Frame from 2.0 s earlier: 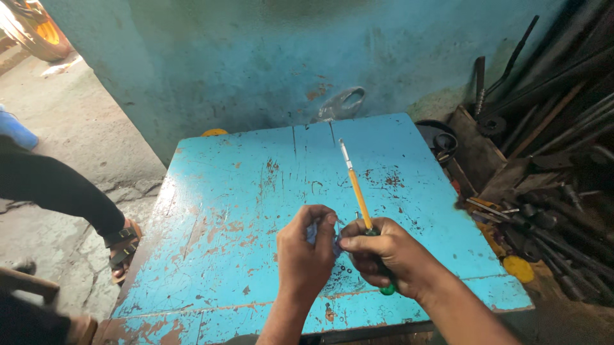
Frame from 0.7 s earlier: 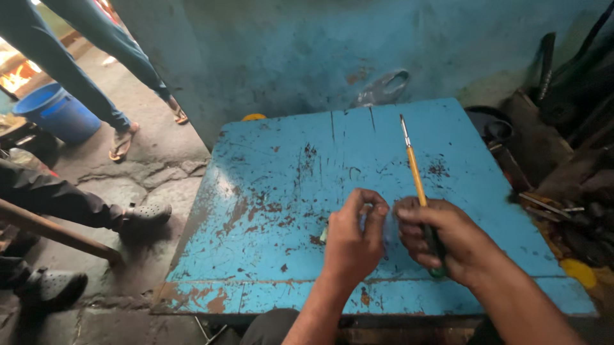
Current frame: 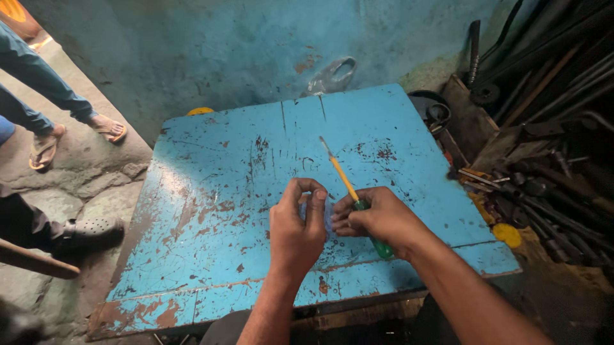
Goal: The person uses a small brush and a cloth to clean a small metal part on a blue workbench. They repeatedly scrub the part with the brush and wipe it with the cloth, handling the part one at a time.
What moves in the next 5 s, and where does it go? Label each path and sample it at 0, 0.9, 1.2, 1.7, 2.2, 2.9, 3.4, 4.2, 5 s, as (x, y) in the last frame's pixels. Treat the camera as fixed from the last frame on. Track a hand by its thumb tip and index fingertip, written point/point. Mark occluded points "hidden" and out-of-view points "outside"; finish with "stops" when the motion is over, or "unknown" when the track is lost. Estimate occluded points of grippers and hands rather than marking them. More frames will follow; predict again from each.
yellow-shafted screwdriver with green handle: (355, 196) (362, 179) (355, 180) (358, 179) (362, 180) (359, 186) (358, 185) (368, 180) (368, 185)
tiny metal part: hidden (343, 201) (332, 211) (331, 203) (331, 208) (326, 209) (324, 209) (334, 198) (336, 201)
left hand: (320, 191)/(319, 192) (314, 188)/(315, 193) (319, 188)/(319, 192) (325, 193)/(326, 197) (324, 194)/(325, 196) (322, 193)/(321, 194) (321, 193)/(321, 193) (316, 195)/(325, 182) (328, 208)/(337, 197)
right hand: (347, 219)/(338, 212) (342, 204)/(340, 198) (336, 214)/(335, 209) (333, 213)/(339, 209) (334, 215)/(347, 210) (334, 212)/(343, 207) (332, 213)/(343, 206) (344, 205)/(352, 199) (346, 201)/(351, 198)

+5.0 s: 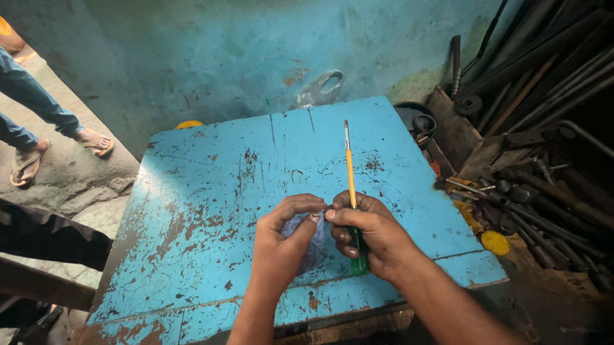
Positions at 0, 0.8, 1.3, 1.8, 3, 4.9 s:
yellow-shafted screwdriver with green handle: (353, 196) (352, 196) (218, 205) (222, 187) (347, 200) (349, 201)
small blue cloth: (307, 236) (308, 225) (174, 271) hidden (293, 233) (303, 251)
left hand: (313, 220)/(322, 209) (306, 211)/(309, 207) (224, 220)/(221, 205) unknown
right hand: (331, 213)/(337, 210) (331, 215)/(336, 211) (197, 237)/(211, 240) (188, 226)/(193, 228) (328, 218)/(334, 216) (322, 226)/(322, 219)

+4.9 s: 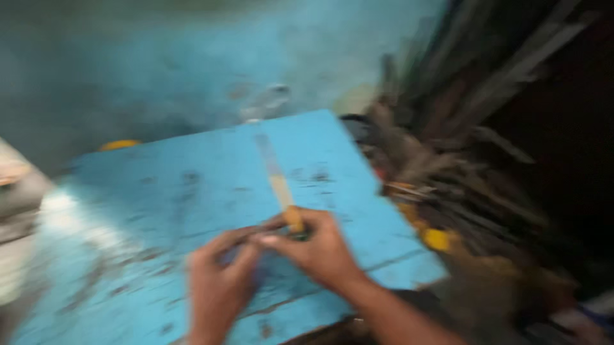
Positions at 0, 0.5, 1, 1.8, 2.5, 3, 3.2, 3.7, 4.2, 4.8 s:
yellow-shafted screwdriver with green handle: (288, 206) (294, 209) (255, 227) (278, 197) (279, 234) (278, 234) (278, 233) (290, 238) (291, 237) (289, 242)
small blue cloth: (245, 264) (199, 275) (215, 247) (182, 261) (174, 255) (173, 258) (172, 257) (177, 256) stops
tiny metal part: hidden hidden hidden (163, 212) (181, 216) (179, 214) (177, 214) (186, 216) stops
left hand: (252, 242)/(254, 233) (169, 223)/(168, 224) (185, 216)/(193, 214) (160, 220)/(169, 218) (170, 219)/(178, 211) (169, 220)/(179, 212) (170, 221)/(181, 214) (182, 223)/(191, 217) stops
right hand: (262, 235)/(262, 228) (283, 229)/(275, 203) (252, 280)/(239, 252) (273, 229)/(264, 224) (308, 245)/(293, 228) (304, 244)/(290, 229) (305, 243)/(291, 230) (313, 244)/(305, 242) (318, 235)/(314, 258) (318, 232)/(319, 269)

